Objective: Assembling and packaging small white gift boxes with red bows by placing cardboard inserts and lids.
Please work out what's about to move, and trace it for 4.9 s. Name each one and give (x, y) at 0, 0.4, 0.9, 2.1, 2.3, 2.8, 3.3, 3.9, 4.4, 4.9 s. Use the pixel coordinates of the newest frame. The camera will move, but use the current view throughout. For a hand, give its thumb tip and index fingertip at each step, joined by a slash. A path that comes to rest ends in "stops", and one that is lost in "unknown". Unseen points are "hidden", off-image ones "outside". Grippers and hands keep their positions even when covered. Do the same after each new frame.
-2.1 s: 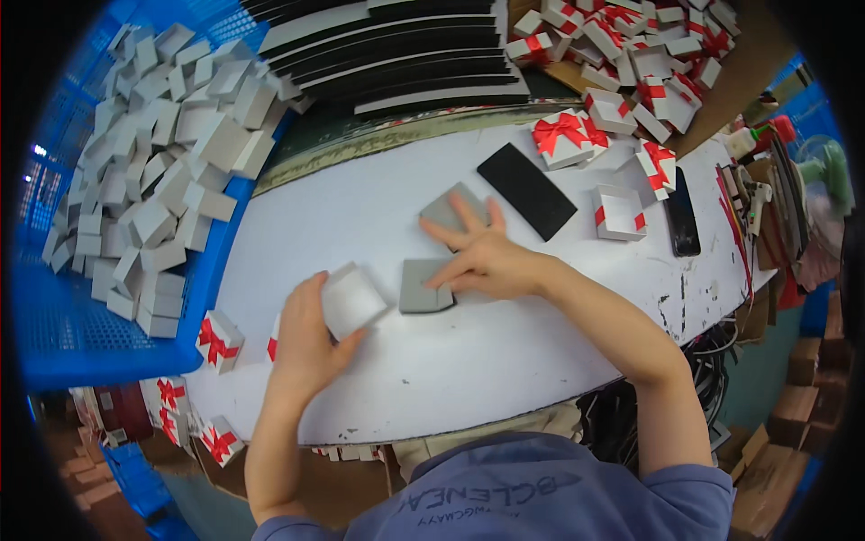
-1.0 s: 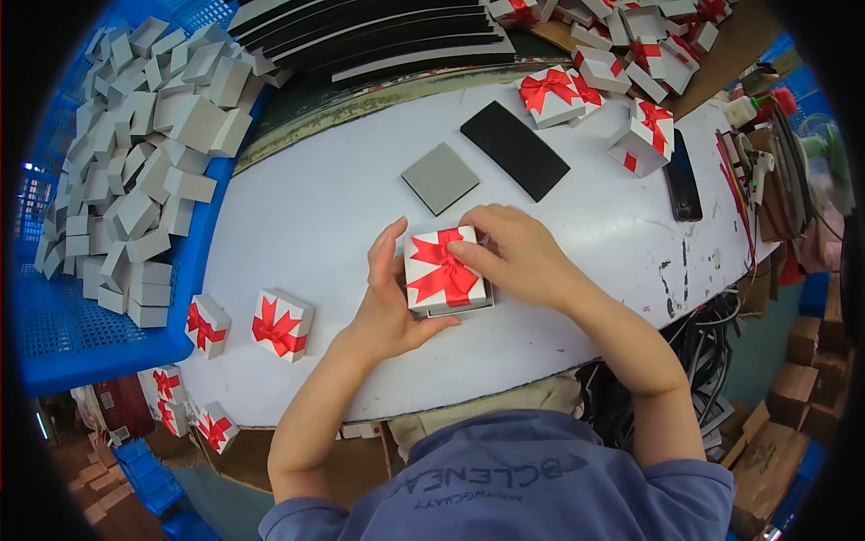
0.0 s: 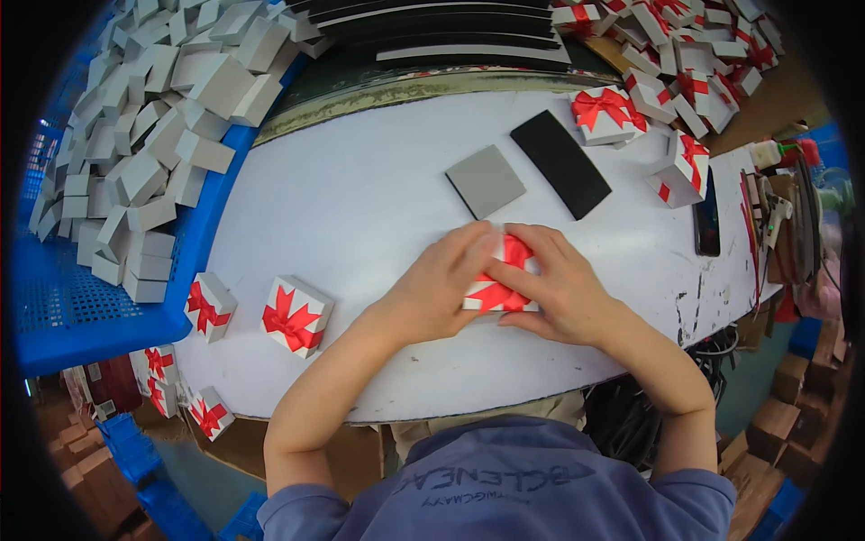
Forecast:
white lid with red bow: (501, 273) (396, 266) hidden (231, 310) stops
white box base: hidden (200, 152) (204, 138) (471, 286) hidden hidden hidden hidden hidden hidden
grey square insert: (485, 181) (485, 181) (470, 272) hidden hidden hidden hidden hidden hidden hidden
white lid with red bow: (601, 115) (601, 115) (601, 115) (469, 259) (442, 260) (250, 257) stops
white box base: hidden hidden hidden hidden hidden hidden (423, 244) (456, 284) (495, 311) hidden
grey square insert: (545, 142) (545, 142) (545, 142) (545, 142) (545, 142) (502, 181) (510, 185) (454, 282) hidden hidden
grey square insert: (577, 188) (577, 188) (577, 188) (577, 188) (577, 188) (577, 188) (577, 188) (577, 188) (577, 188) (550, 167)
white lid with red bow: (680, 169) (680, 169) (680, 169) (680, 169) (680, 169) (680, 169) (680, 169) (687, 167) (497, 280) (244, 392)
left hand: (487, 309)/(495, 228) (394, 301)/(384, 240) (211, 135)/(215, 135) (462, 303)/(463, 221) (434, 308)/(430, 224) (226, 102)/(181, 79) (422, 281)/(409, 252) (444, 328)/(471, 298) (483, 318)/(490, 227) (411, 266)/(394, 177)
right hand: (509, 317)/(488, 264) (509, 264)/(480, 199) (493, 302)/(475, 271) (489, 295)/(469, 238) (505, 290)/(476, 219) (549, 185)/(531, 158) (543, 221)/(532, 187) (686, 187)/(697, 153) (515, 331)/(485, 298) (563, 197)/(552, 170)

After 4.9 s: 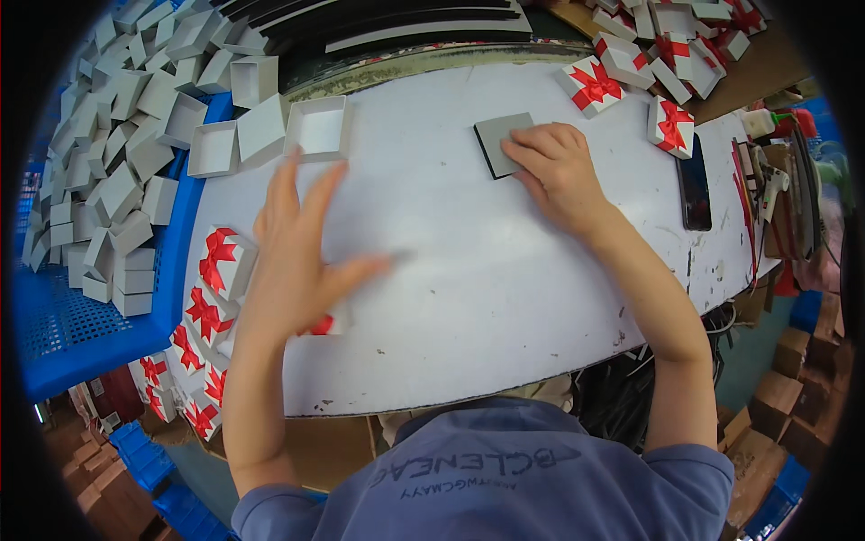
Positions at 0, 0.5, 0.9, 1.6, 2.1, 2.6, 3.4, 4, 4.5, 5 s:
grey square insert: (506, 143) (458, 260) (419, 254) hidden hidden hidden hidden hidden hidden hidden
white box base: (318, 128) (452, 279) (417, 254) hidden hidden hidden hidden hidden hidden hidden
white lid with red bow: (591, 85) (591, 85) (496, 150) (292, 283) (250, 339) (216, 391) stops
white box base: (264, 130) (264, 130) (264, 130) (264, 130) (259, 140) (399, 232) (442, 233) hidden hidden hidden
grey square insert: hidden hidden hidden hidden outside (412, 210) (446, 240) hidden hidden hidden
white lid with red bow: hidden hidden (601, 51) (601, 51) (601, 51) (601, 51) (448, 176) (344, 231) hidden hidden
white box base: (254, 81) (254, 81) (254, 81) (254, 81) (254, 81) (254, 81) (254, 81) (254, 81) (254, 81) (279, 76)
left hand: (366, 261)/(336, 174) (457, 300)/(450, 217) (423, 295)/(429, 236) (316, 313)/(268, 262) (293, 189)/(262, 115) (421, 262)/(368, 184) (442, 272)/(394, 172) (360, 270)/(321, 214) (254, 216)/(200, 161) (285, 101)/(258, 96)
right hand: (523, 174)/(507, 147) (475, 281)/(464, 274) (491, 196)/(510, 131) (376, 12)/outside outside (466, 243)/(440, 229) (453, 150)/(439, 158) (347, 101)/(322, 71) (285, 3)/outside (407, 115)/(378, 106)

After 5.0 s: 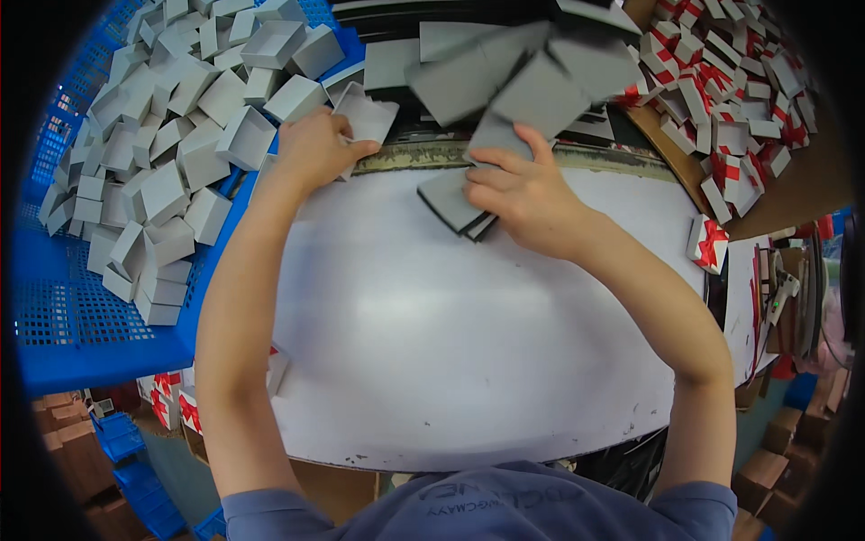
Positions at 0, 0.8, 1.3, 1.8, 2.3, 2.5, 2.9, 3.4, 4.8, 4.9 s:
white box base: (365, 116) (467, 353) (458, 356) (459, 376) (491, 397) hidden hidden hidden hidden hidden
grey square insert: hidden (434, 197) (460, 361) (459, 376) hidden hidden hidden hidden hidden hidden
white lid with red bow: (708, 243) (708, 243) (688, 243) (668, 243) (494, 373) (484, 375) (300, 351) (300, 351) (269, 342) (266, 353)
white box base: hidden (313, 226) (313, 226) (313, 226) (313, 226) (313, 226) (313, 226) (449, 372) hidden hidden
grey square insert: hidden hidden (492, 215) (492, 215) (492, 215) (492, 215) (428, 230) (451, 347) hidden hidden
white lid with red bow: hidden hidden hidden hidden (637, 257) (637, 257) (637, 257) (637, 257) (346, 362) (307, 364)
left hand: (370, 148)/(340, 131) (459, 387)/(451, 343) (463, 399)/(481, 366) (457, 416)/(474, 391) (474, 391)/(500, 340) (471, 401)/(485, 341) (335, 235)/(263, 183) (430, 397)/(417, 387) (350, 382)/(318, 329) (318, 385)/(280, 330)
right hand: (496, 204)/(474, 192) (481, 221)/(455, 188) (662, 256)/(677, 213) (660, 253)/(679, 210) (511, 409)/(495, 368) (507, 403)/(487, 367) (450, 249)/(427, 213) (494, 354)/(471, 341) (450, 257)/(431, 239) (447, 254)/(429, 235)

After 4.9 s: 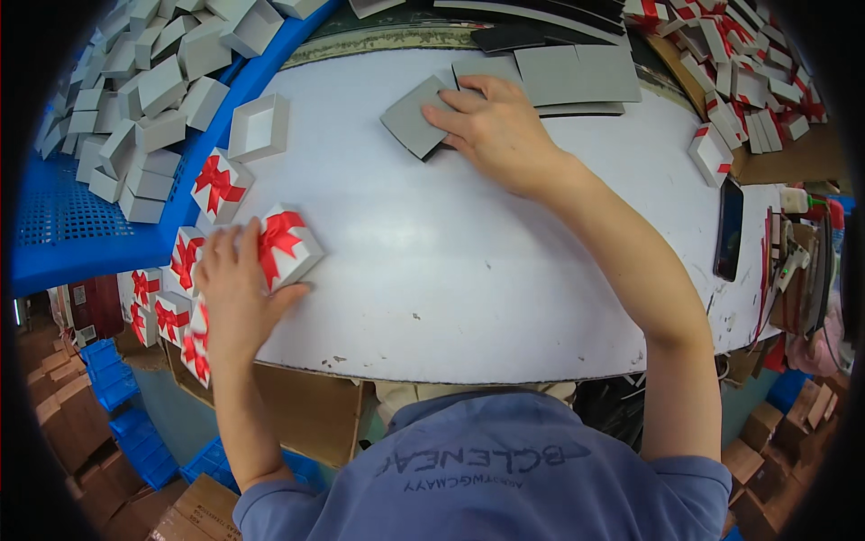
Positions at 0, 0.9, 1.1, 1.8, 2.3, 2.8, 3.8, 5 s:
white lid with red bow: (239, 234) (215, 342) stops
white lid with red bow: (284, 248) (188, 272) stops
white box base: (258, 127) (427, 274) (428, 272) hidden hidden hidden hidden hidden
grey square insert: (418, 116) (422, 272) (425, 270) hidden hidden hidden hidden hidden
white lid with red bow: (711, 154) (709, 147) (627, 178) (373, 206) (230, 246) stops
white box base: hidden hidden hidden hidden hidden hidden (473, 266) (450, 260)
grey square insert: hidden (423, 127) (423, 127) (423, 127) (428, 150) (417, 148) (474, 258) (447, 257)
left hand: (297, 281)/(259, 215) (420, 321)/(442, 285) (426, 316)/(441, 264) (378, 246)/(355, 173) (199, 198)/(139, 169) (157, 69)/(140, 91) (470, 316)/(492, 267) (447, 302)/(467, 283)
right hand: (450, 133)/(432, 112) (691, 157)/(703, 140) (642, 183)/(651, 173) (476, 173)/(453, 148) (472, 166)/(439, 142) (457, 170)/(431, 141) (518, 304)/(515, 292) (688, 89)/(685, 82)

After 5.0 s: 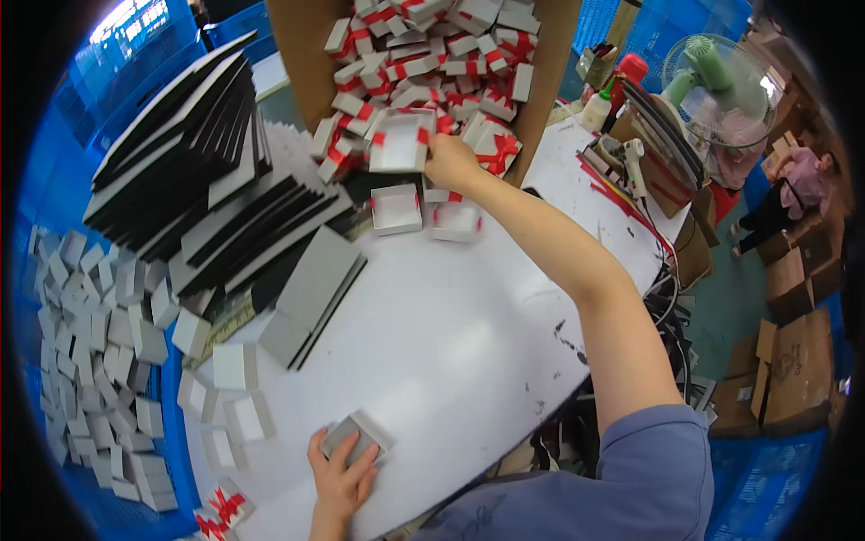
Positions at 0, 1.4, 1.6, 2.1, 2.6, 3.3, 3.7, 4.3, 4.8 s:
white box base: (354, 444) (336, 466) (362, 478) hidden hidden hidden hidden hidden hidden
grey square insert: (353, 442) (336, 466) hidden hidden hidden hidden hidden hidden hidden
white lid with red bow: hidden (404, 452) (341, 465) (338, 486) (258, 522) stops
white box base: (250, 417) (250, 417) (250, 417) (250, 417) (299, 428) (347, 456) (368, 473) hidden hidden
grey square insert: (285, 337) (285, 337) (285, 337) (285, 337) (281, 332) (351, 453) hidden hidden hidden
white lid with red bow: hidden (426, 342) (426, 342) (426, 342) (418, 354) (406, 372) (355, 455) (261, 503) hidden
white box base: (223, 448) (223, 448) (223, 448) (223, 448) (223, 448) (223, 448) (223, 448) (223, 448) (340, 454)
grey square insert: hidden hidden hidden hidden (274, 375) (274, 375) (274, 375) (285, 354) (324, 448)
left hand: (375, 469)/(374, 451) (362, 483)/(296, 459) (391, 481)/(306, 456) (356, 511)/(305, 472) (326, 449)/(294, 436) (371, 483)/(361, 458) (382, 469)/(322, 433) (277, 487)/(220, 465) (383, 460)/(315, 414)
right hand: (427, 161)/(423, 156) (455, 459)/(401, 415) (381, 478)/(332, 432) (352, 432)/(306, 408) (304, 326)/(295, 320) (438, 377)/(429, 354) (353, 430)/(353, 422) (326, 334)/(306, 324) (382, 441)/(360, 441)

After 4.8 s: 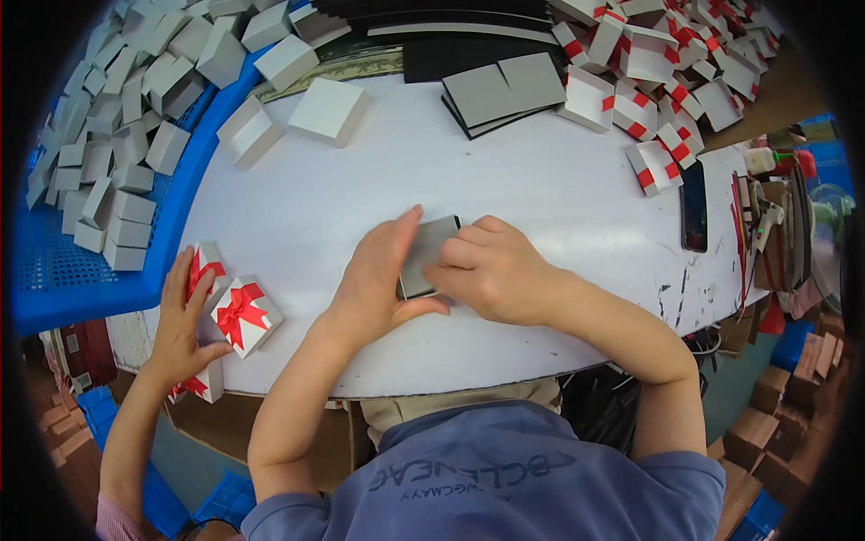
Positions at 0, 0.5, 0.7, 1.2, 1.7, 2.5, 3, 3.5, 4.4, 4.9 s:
grey square insert: (430, 256) (416, 272) hidden hidden hidden hidden hidden hidden hidden hidden
white lid with red bow: (587, 99) (507, 224) (463, 253) (349, 266) (191, 257) stops
white box base: (327, 111) (327, 111) (327, 111) (327, 111) (347, 132) (404, 242) hidden hidden hidden hidden
grey square insert: (477, 95) (477, 95) (477, 95) (477, 95) (479, 78) (404, 242) hidden hidden hidden hidden
white lid with red bow: (635, 108) (635, 108) (635, 108) (635, 108) (635, 108) (585, 145) (460, 235) (347, 259) (228, 280) (228, 280)
white box base: (250, 131) (250, 131) (250, 131) (250, 131) (250, 131) (250, 131) (250, 131) (250, 131) (403, 250) (463, 277)
grey square insert: hidden hidden hidden hidden (477, 104) (477, 104) (477, 104) (477, 104) (401, 247) hidden
white lid with red bow: hidden hidden hidden hidden hidden hidden (607, 153) (607, 153) (607, 153) (466, 237)
left hand: (442, 309)/(418, 210) (417, 307)/(418, 246) (455, 299)/(446, 209) (332, 306)/(318, 225) (345, 167)/(365, 90) (404, 289)/(421, 250) (461, 277)/(444, 179) (347, 303)/(321, 222) (399, 299)/(427, 250) (450, 287)/(459, 203)
right hand: (456, 286)/(435, 273) (534, 203)/(523, 183) (463, 228)/(461, 206) (494, 149)/(485, 114) (506, 118)/(493, 98) (594, 155)/(612, 138) (482, 225)/(504, 209) (504, 138)/(490, 98) (576, 195)/(582, 134) (472, 294)/(458, 231)

